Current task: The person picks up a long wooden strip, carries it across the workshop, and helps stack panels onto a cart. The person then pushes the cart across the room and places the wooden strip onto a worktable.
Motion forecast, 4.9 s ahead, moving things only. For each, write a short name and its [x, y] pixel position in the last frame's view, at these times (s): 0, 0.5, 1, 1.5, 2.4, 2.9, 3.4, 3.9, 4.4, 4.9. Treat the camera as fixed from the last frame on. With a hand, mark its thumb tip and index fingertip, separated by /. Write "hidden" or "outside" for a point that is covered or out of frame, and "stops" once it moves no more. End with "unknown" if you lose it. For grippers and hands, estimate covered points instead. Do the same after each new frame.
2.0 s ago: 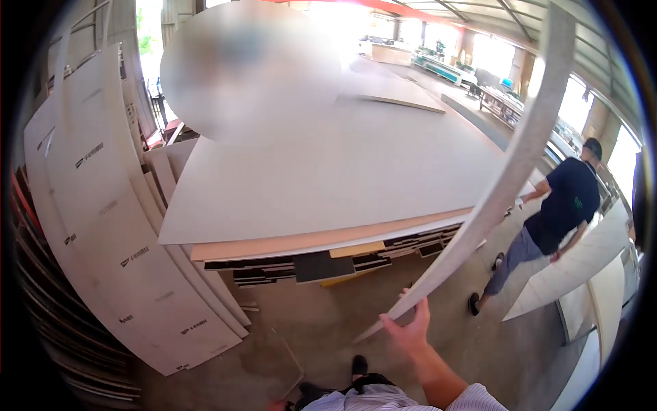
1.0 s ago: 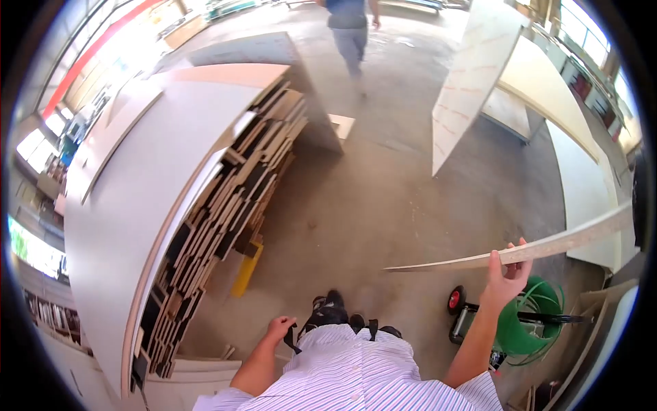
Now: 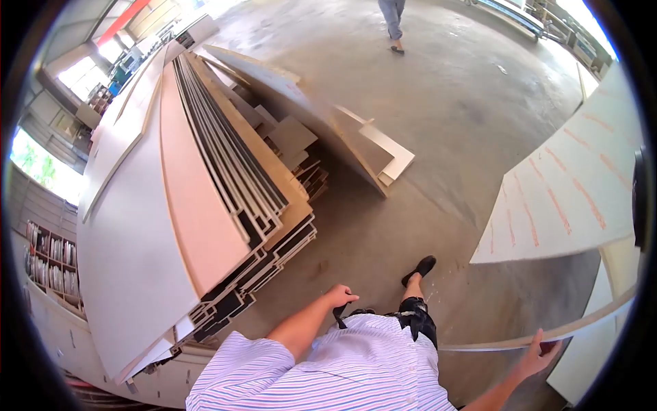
long white wooden strip: [546, 337] [586, 158] [560, 96] [535, 58] [489, 19] [457, 5] outside outside outside outside
left hand: [358, 298]/[349, 299] [391, 235]/[387, 240] [426, 178]/[423, 185] [433, 115]/[431, 118] [431, 55]/[432, 58] unknown
right hand: [543, 333]/[557, 332] [580, 154]/[590, 149] [566, 90]/[576, 91] [537, 50]/[544, 51] [485, 20]/[491, 21] unknown

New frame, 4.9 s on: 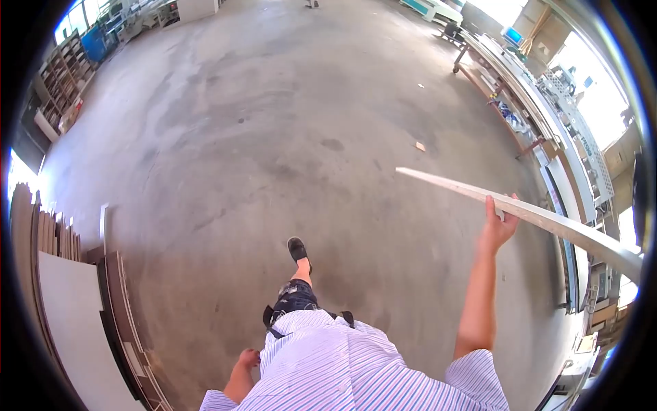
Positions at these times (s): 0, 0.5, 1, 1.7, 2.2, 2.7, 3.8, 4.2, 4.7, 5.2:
long white wooden strip: [513, 207] [447, 63] [399, 17] outside outside outside outside outside outside outside
left hand: [258, 351]/[259, 352] [256, 118]/[256, 120] [266, 115]/[264, 119] [270, 19]/[270, 22] [259, 25]/[259, 27] [249, 12]/[248, 13] outside outside outside outside
right hand: [492, 197]/[514, 195] [429, 63]/[444, 67] [389, 21]/[402, 23] [338, 3]/[344, 2] outside outside outside outside outside outside

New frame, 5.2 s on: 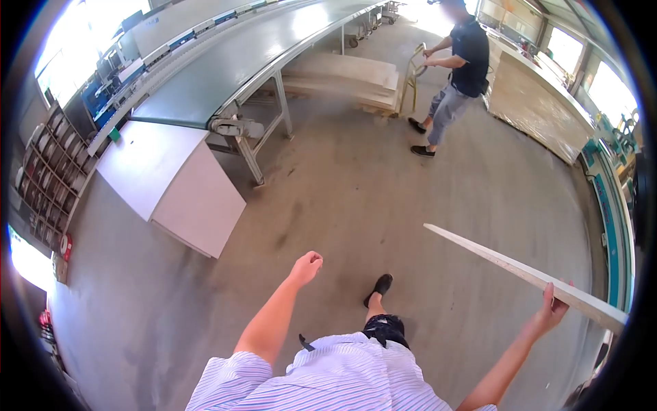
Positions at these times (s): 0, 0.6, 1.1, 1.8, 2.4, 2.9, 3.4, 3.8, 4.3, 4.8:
long white wooden strip: [549, 285] [499, 119] [442, 83] [416, 85] [409, 89] [408, 90] [403, 85] [404, 84] [386, 78] [379, 77]
left hand: [319, 266]/[318, 268] [329, 243]/[326, 248] [364, 99]/[363, 102] [344, 116]/[340, 119] [355, 84]/[355, 86] [347, 94]/[345, 96] [352, 94]/[351, 97] [348, 96]/[347, 99] [334, 95]/[332, 98] [324, 97]/[322, 100]
right hand: [554, 291]/[570, 286] [491, 122]/[502, 119] [430, 87]/[440, 85] [406, 89]/[414, 88] [396, 92]/[404, 92] [395, 95]/[403, 93] [388, 89]/[395, 89] [389, 87]/[396, 87] [378, 83]/[383, 80] [370, 83]/[376, 81]

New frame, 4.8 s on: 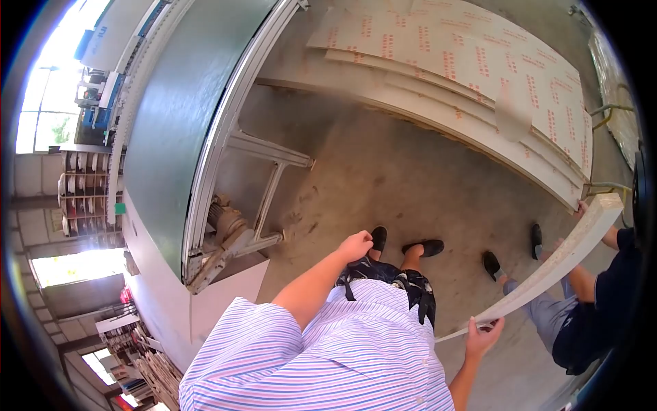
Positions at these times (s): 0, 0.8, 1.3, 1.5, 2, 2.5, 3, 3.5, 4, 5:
long white wooden strip: [513, 301] [508, 329] [504, 356] [510, 343] [514, 357] outside outside hidden hidden hidden
left hand: [370, 244]/[369, 240] [354, 231]/[354, 228] [347, 229]/[348, 227] [354, 233]/[354, 231] [371, 276]/[370, 271] [398, 295]/[398, 292] [468, 395]/[469, 389] [544, 368]/[544, 364] [580, 302]/[576, 299] [632, 162]/[631, 162]
right hand: [474, 321]/[495, 315] [452, 354]/[475, 357] [454, 373]/[476, 378] [457, 379]/[476, 386] [463, 401]/[480, 406] outside outside unknown

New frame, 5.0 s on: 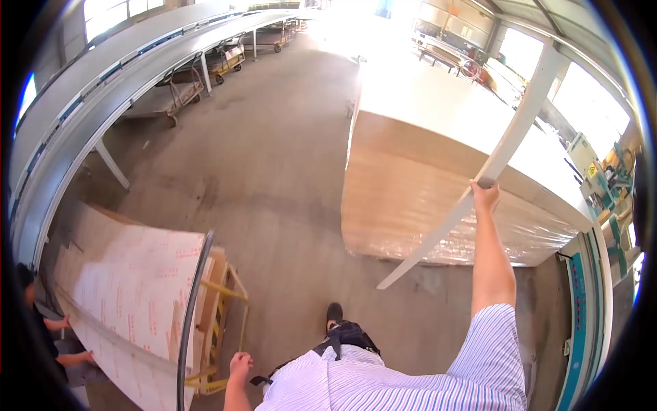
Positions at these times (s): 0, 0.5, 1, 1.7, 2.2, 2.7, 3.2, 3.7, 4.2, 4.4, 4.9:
long white wooden strip: [488, 177] [457, 155] [406, 176] [304, 218] stops
white panel with red Chinese print: [144, 245] [144, 245] [144, 245] [144, 245] [144, 245] [144, 245] [144, 245] [159, 236] stops
left hand: [249, 357]/[250, 356] [286, 210]/[286, 214] [239, 150]/[238, 154] [203, 198]/[207, 204] [170, 200]/[176, 205] [171, 201]/[180, 205] [192, 222]/[198, 218] [190, 229]/[191, 229] stops
right hand: [475, 182]/[487, 181] [464, 143]/[471, 143] [349, 41]/[353, 39] [163, 134]/[160, 137] [153, 161]/[154, 162] [139, 177]/[140, 178] [150, 196]/[154, 195] [146, 210]/[153, 211] stops

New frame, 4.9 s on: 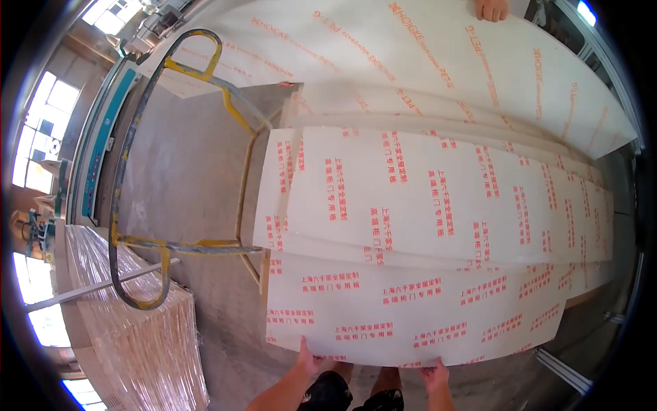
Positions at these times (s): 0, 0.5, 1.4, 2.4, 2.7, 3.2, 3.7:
white panel with red Chinese print: [413, 310] [412, 311] [408, 310] [434, 311] [437, 311] stops
left hand: [302, 337]/[319, 337] [303, 337]/[319, 337] [297, 332]/[310, 332] [328, 341]/[344, 340] [349, 334]/[358, 327] [352, 333]/[366, 327] [356, 331]/[371, 327]
right hand: [440, 358]/[431, 359] [439, 359]/[432, 358] [438, 359]/[431, 360] [471, 364]/[463, 354] [487, 347]/[480, 337] [486, 350]/[479, 340] [485, 353]/[480, 341]

